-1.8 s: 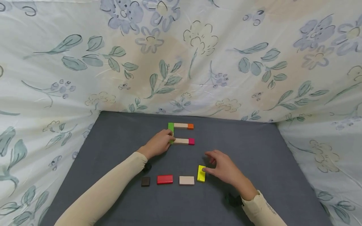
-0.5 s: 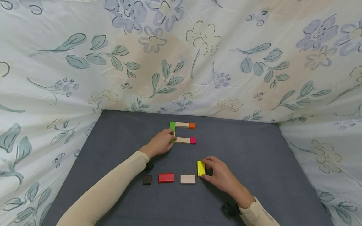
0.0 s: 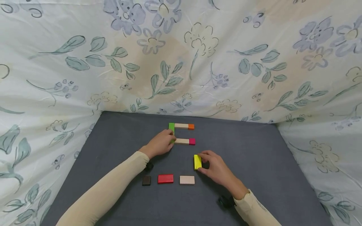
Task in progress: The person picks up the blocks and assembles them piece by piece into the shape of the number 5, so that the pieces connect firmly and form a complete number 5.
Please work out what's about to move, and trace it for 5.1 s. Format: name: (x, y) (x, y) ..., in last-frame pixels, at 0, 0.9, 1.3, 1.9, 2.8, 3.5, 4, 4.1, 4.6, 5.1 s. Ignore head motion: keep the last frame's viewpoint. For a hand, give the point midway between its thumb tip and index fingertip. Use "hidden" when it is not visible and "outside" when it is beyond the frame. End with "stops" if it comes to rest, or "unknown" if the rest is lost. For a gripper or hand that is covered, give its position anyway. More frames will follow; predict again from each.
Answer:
yellow rectangular block: (198, 162) (195, 152) (194, 151) stops
right hand: (199, 164) (196, 153) (195, 152) (194, 152) (192, 151) (192, 152) (192, 152) (192, 152) (192, 145) (190, 144)

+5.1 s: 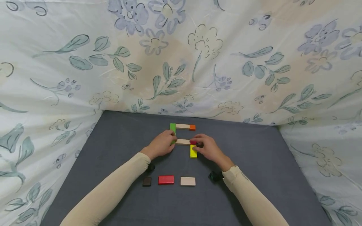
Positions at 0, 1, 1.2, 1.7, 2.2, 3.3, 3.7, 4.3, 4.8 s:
beige rectangular block: (188, 181) (188, 181) (188, 181) (188, 181) (188, 181) (189, 181) (190, 180) (191, 173) (191, 166)
left hand: (177, 144) (177, 144) (178, 143) (179, 142) (187, 156) (193, 184) (193, 184) (194, 175) (194, 169)

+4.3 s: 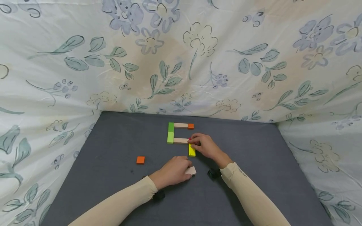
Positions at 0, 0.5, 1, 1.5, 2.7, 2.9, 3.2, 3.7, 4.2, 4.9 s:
beige rectangular block: (190, 171) (190, 165) (190, 162) stops
left hand: (193, 174) (192, 168) (192, 165) stops

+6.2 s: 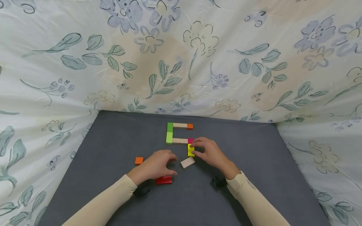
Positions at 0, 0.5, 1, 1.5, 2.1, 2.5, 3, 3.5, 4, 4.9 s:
red rectangular block: (164, 180) (166, 181) (166, 180) (171, 175) (176, 170) stops
left hand: (178, 170) (172, 181) (170, 183) (174, 177) (179, 172) (180, 171) unknown
right hand: (192, 151) (191, 159) stops

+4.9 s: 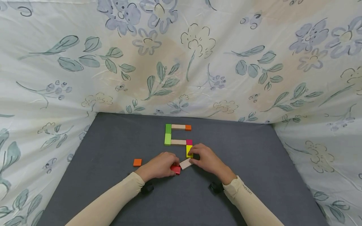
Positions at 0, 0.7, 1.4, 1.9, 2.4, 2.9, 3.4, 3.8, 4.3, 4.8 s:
orange square block: (137, 163) (137, 163) (137, 163) (137, 163) (137, 163) (142, 163) (154, 164) (159, 165) stops
left hand: (179, 172) (178, 172) (163, 158) (144, 163) (141, 166) (147, 164) (159, 166) (164, 167) stops
right hand: (190, 160) (190, 158) (191, 161) (183, 175) stops

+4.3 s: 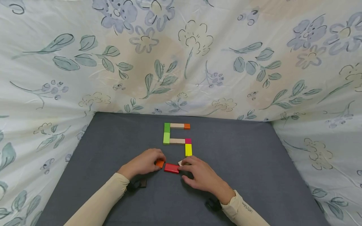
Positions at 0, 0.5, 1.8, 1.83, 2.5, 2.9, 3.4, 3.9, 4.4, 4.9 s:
left hand: (164, 166) (164, 167) (165, 167) (165, 167) (167, 165) (166, 166) (155, 171) (144, 189) (148, 189) (146, 186)

